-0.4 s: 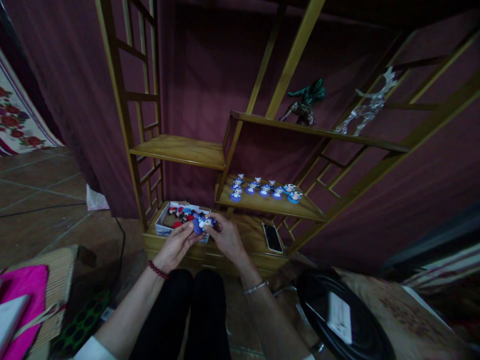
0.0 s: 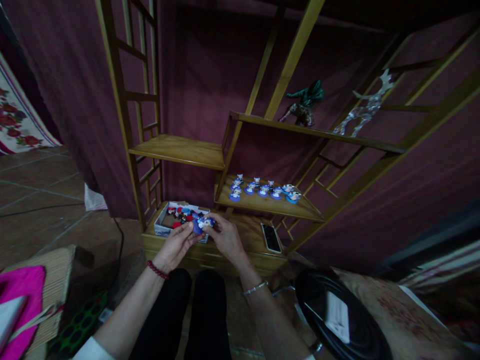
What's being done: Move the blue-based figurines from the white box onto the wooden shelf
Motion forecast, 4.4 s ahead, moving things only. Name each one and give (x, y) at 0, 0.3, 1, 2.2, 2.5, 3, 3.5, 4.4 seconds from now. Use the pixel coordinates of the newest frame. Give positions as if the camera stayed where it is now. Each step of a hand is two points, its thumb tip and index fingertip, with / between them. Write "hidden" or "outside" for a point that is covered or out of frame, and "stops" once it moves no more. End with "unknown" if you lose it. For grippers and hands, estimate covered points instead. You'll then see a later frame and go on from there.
blue-based purple and white figurine: (202, 224) (203, 224) (201, 223) (202, 224) (197, 225) (193, 225) (187, 224) (184, 228)
left hand: (195, 225)/(199, 225) (196, 226)/(198, 225) (195, 229)/(198, 219) (196, 232)/(196, 218) (193, 232)/(193, 221) (188, 230)/(189, 223) (182, 232)/(184, 224) (178, 233)/(183, 228)
right hand: (206, 227)/(203, 218) (206, 227)/(202, 218) (203, 226)/(203, 217) (202, 226)/(202, 220) (201, 228)/(198, 220) (196, 226)/(193, 214) (190, 226)/(190, 217) (187, 229)/(180, 222)

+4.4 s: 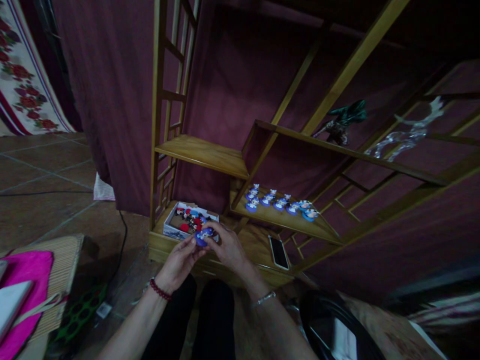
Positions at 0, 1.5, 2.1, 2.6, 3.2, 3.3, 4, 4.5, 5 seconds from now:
right hand: (208, 238)/(201, 229) (209, 239)/(205, 227) (209, 238)/(209, 227) (211, 239)/(211, 229) (212, 238)/(211, 227) (212, 238)/(211, 227) (211, 239)/(207, 229) (214, 239)/(209, 226) (215, 239)/(210, 225)

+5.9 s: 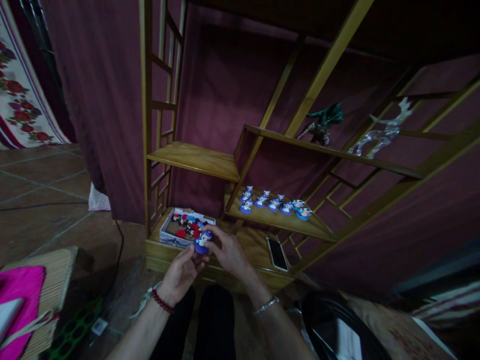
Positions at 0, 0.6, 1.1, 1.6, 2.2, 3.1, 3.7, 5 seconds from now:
left hand: (195, 245)/(201, 246) (194, 245)/(202, 248) (192, 245)/(201, 248) (192, 245)/(201, 247) (192, 246)/(199, 248) (195, 250)/(197, 242) stops

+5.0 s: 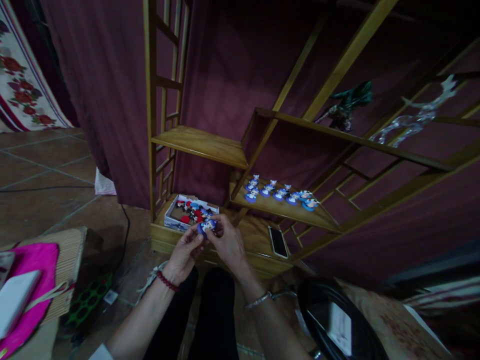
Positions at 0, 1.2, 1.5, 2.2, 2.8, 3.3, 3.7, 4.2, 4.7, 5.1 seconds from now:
blue-based purple and white figurine: (206, 227) (205, 229) (205, 230) (209, 226) (210, 224) (210, 222) (211, 218) (216, 219) (224, 223) (233, 225)
left hand: (204, 237)/(201, 226) (200, 237)/(202, 235) (199, 236)/(202, 236) (204, 233)/(205, 226) (205, 231)/(209, 226) (207, 228)/(208, 219) (209, 226)/(208, 218) (214, 226)/(215, 218) (223, 231)/(223, 222) (233, 234)/(233, 226)
right hand: (209, 229)/(210, 220) (210, 232)/(205, 219) (210, 232)/(203, 220) (212, 230)/(207, 217) (213, 226)/(208, 216) (214, 225)/(209, 210) (215, 225)/(214, 206) (220, 224)/(219, 213) (227, 225)/(225, 222) (236, 228)/(234, 226)

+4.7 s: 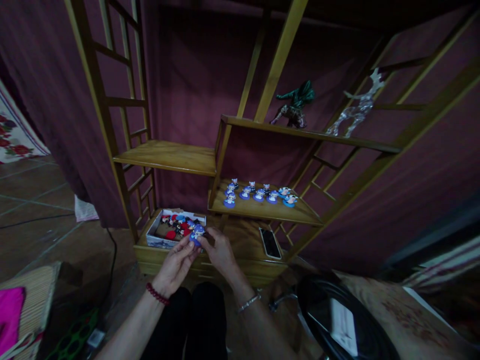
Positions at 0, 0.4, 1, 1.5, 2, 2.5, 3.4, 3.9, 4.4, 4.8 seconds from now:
blue-based purple and white figurine: (197, 235) (206, 236) (225, 234) (246, 222) (255, 211) (251, 204) (247, 201) stops
left hand: (195, 244)/(196, 234) (206, 245)/(206, 236) (226, 241)/(223, 232) (244, 232)/(241, 223) (255, 227)/(253, 214) (254, 223)/(249, 207) (249, 219)/(243, 203) stops
right hand: (200, 237)/(198, 234) (209, 238)/(208, 236) (229, 236)/(226, 233) (248, 224)/(246, 218) (254, 212)/(253, 208) (252, 206)/(250, 202) (248, 204)/(247, 200) stops

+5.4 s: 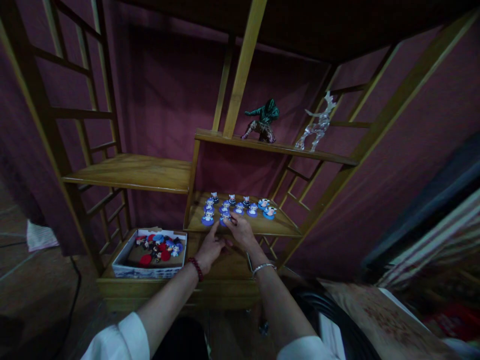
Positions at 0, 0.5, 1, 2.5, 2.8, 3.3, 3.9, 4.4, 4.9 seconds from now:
left hand: (228, 241)/(219, 222) (220, 245)/(214, 224) (220, 241)/(216, 224) (221, 248)/(220, 225) stops
right hand: (225, 219)/(224, 213) (227, 220)/(225, 213) (225, 220)/(225, 213) (225, 220)/(226, 223) (226, 219)/(227, 224) (226, 222)/(225, 216) (226, 224)/(224, 218) (226, 224)/(225, 220) (229, 223)/(229, 216)

